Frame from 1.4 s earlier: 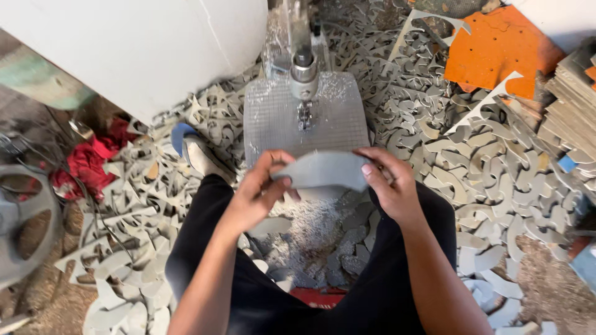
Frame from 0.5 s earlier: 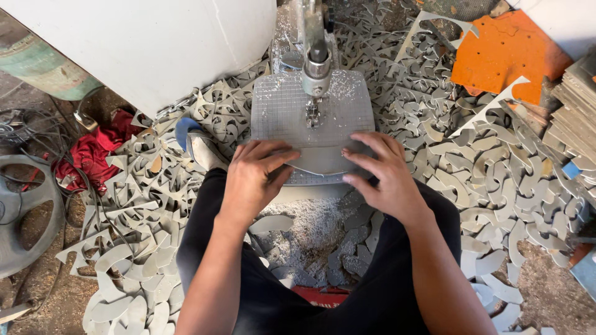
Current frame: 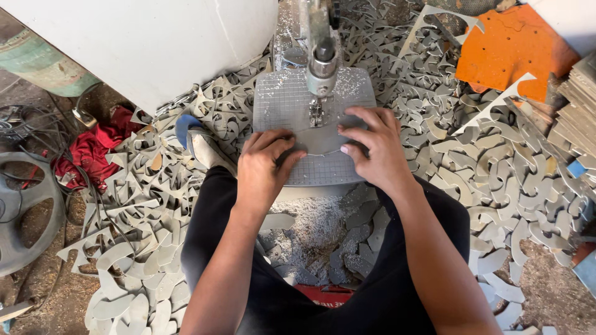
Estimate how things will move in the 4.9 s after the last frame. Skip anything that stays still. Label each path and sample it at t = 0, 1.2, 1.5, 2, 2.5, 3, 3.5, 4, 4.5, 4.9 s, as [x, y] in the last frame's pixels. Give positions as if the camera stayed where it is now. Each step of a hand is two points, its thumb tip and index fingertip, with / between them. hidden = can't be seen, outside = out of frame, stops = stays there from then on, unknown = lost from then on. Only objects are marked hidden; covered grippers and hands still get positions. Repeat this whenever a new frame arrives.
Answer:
curved gray sheet piece: [319, 140] [320, 135] [319, 135] [318, 131] stops
left hand: [303, 155]/[292, 142] [305, 148]/[293, 136] [305, 146]/[293, 135] [297, 139]/[291, 121] [294, 131]/[291, 111] [321, 141]/[289, 106] [316, 137]/[295, 96] [313, 134]/[295, 102] [317, 142]/[305, 105] [314, 137]/[306, 101]
right hand: [344, 149]/[341, 135] [345, 143]/[341, 128] [344, 143]/[340, 127] [337, 147]/[343, 135] [330, 150]/[344, 139] [341, 156]/[355, 126] [333, 157]/[351, 139] [321, 157]/[346, 143] [329, 166]/[343, 145] [321, 161]/[340, 130]

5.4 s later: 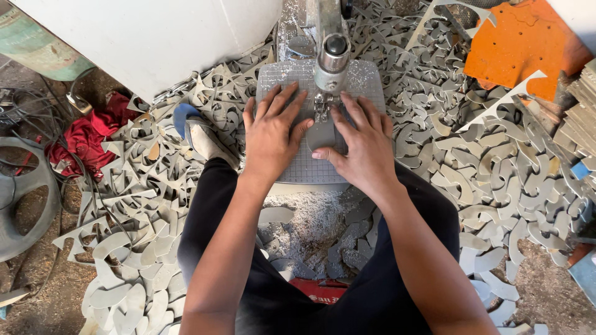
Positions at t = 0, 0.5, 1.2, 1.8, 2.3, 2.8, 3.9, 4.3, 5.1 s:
curved gray sheet piece: [322, 124] [321, 125] [318, 122] [315, 117] [313, 112] [310, 108] [309, 100] [307, 95] [290, 86]
small gray offcut: hidden hidden hidden hidden hidden hidden hidden [338, 112] [353, 136]
left hand: [312, 125]/[304, 94] [321, 153]/[306, 111] [316, 144]/[305, 107] [314, 140]/[303, 107] [313, 135]/[301, 106] [310, 132]/[304, 105] [306, 122]/[303, 102] [306, 119]/[303, 98] [294, 134]/[277, 116]
right hand: [313, 156]/[335, 110] [321, 166]/[335, 107] [319, 155]/[338, 104] [319, 153]/[339, 103] [318, 151]/[340, 102] [318, 149]/[341, 102] [318, 148]/[345, 101] [317, 147]/[345, 100] [348, 145]/[374, 145]

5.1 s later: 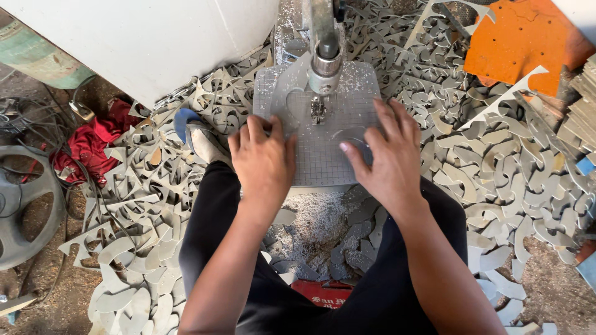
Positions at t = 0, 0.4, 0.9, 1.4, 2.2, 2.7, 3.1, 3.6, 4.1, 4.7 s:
curved gray sheet piece: [287, 89] [293, 125] [444, 135] hidden hidden hidden hidden hidden hidden hidden
curved gray sheet piece: [283, 217] [283, 217] [283, 217] [284, 216] [349, 249] [321, 158] [336, 169] [329, 151] [329, 142] [329, 139]
left hand: [292, 137]/[274, 120] [308, 174]/[293, 181] [276, 201]/[266, 207] [288, 220]/[278, 204] [334, 250]/[338, 243] [313, 156]/[315, 156] [338, 175]/[332, 155] [311, 166]/[298, 141] [323, 159]/[302, 128] [324, 155]/[303, 124]
right hand: [347, 146]/[372, 146] [332, 183]/[334, 148] [453, 194]/[453, 162] [343, 189]/[344, 154] [372, 186]/[366, 164] [371, 142]/[366, 137] [357, 184]/[361, 152] [354, 157]/[354, 139] [350, 162]/[352, 138] [348, 159]/[352, 136]

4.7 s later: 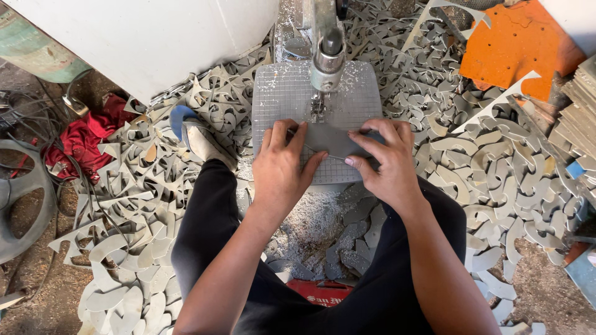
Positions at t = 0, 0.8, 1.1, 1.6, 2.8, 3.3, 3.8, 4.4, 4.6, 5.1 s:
left hand: [323, 156]/[303, 125] [319, 153]/[305, 118] [314, 150]/[304, 113] [312, 147]/[302, 111] [315, 141]/[297, 112] [318, 142]/[298, 107] [314, 138]/[301, 99] [309, 126]/[307, 94] [310, 120]/[302, 87] [317, 140]/[306, 115]
right hand: [347, 161]/[351, 138] [337, 162]/[348, 149] [331, 161]/[344, 149] [327, 158]/[342, 148] [318, 150]/[339, 140] [341, 166]/[360, 141] [335, 162]/[353, 151] [322, 159]/[341, 156] [322, 157]/[341, 155] [321, 154]/[338, 149]

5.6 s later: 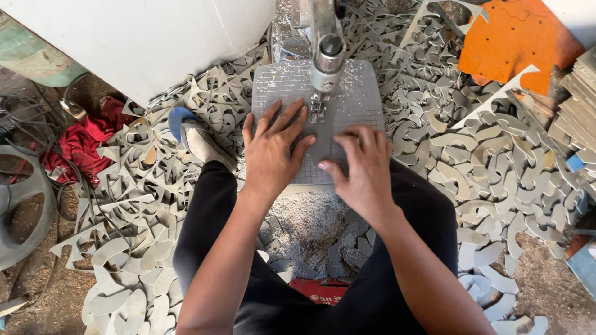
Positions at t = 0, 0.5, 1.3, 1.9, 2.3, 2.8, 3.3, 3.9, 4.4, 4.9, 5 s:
curved gray sheet piece: [320, 133] [320, 129] [311, 124] [306, 116] [302, 112] [300, 107] [300, 101] [303, 92] [267, 84] [253, 87] [251, 89]
small gray offcut: hidden hidden hidden hidden hidden hidden hidden [333, 111] [357, 128] [375, 114] [376, 115]
left hand: [314, 142]/[303, 110] [306, 134]/[306, 105] [314, 146]/[299, 111] [303, 138]/[298, 105] [297, 130]/[297, 104] [295, 124]/[294, 100] [296, 118]/[292, 99] [298, 107]/[291, 90] [268, 113]/[258, 113] [254, 116]/[262, 114] [253, 115]/[262, 116]
right hand: [321, 165]/[339, 138] [310, 161]/[346, 103] [322, 155]/[347, 108] [326, 154]/[347, 113] [328, 156]/[346, 116] [329, 158]/[344, 121] [329, 157]/[341, 125] [332, 151]/[343, 118] [362, 137]/[371, 134] [380, 123]/[384, 108] [381, 124]/[391, 115]

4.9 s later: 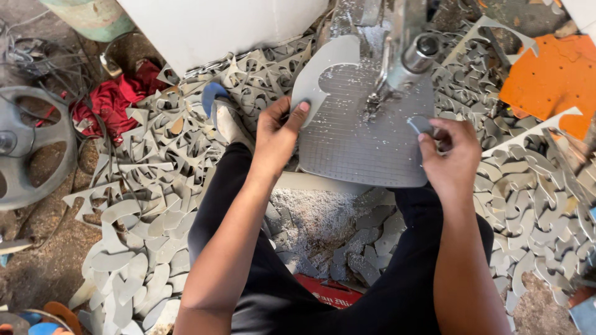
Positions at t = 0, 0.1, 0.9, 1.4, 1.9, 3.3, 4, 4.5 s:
curved gray sheet piece: [310, 76] [307, 78] [335, 149] [381, 165] [402, 147] [391, 144] [540, 115] [574, 160]
left hand: [305, 105]/[312, 105] [303, 104]/[310, 107] [307, 157]/[316, 158] [362, 168]/[362, 180] [370, 163]/[370, 145] [363, 167]/[348, 141] [305, 112]/[295, 111] [294, 161]/[282, 156]
right hand: [424, 136]/[432, 121] [424, 137]/[436, 130] [452, 126]/[453, 117] [439, 139]/[425, 139] [439, 154]/[433, 144] [424, 151]/[420, 145] [568, 143]/[562, 139] [550, 175]/[525, 164]

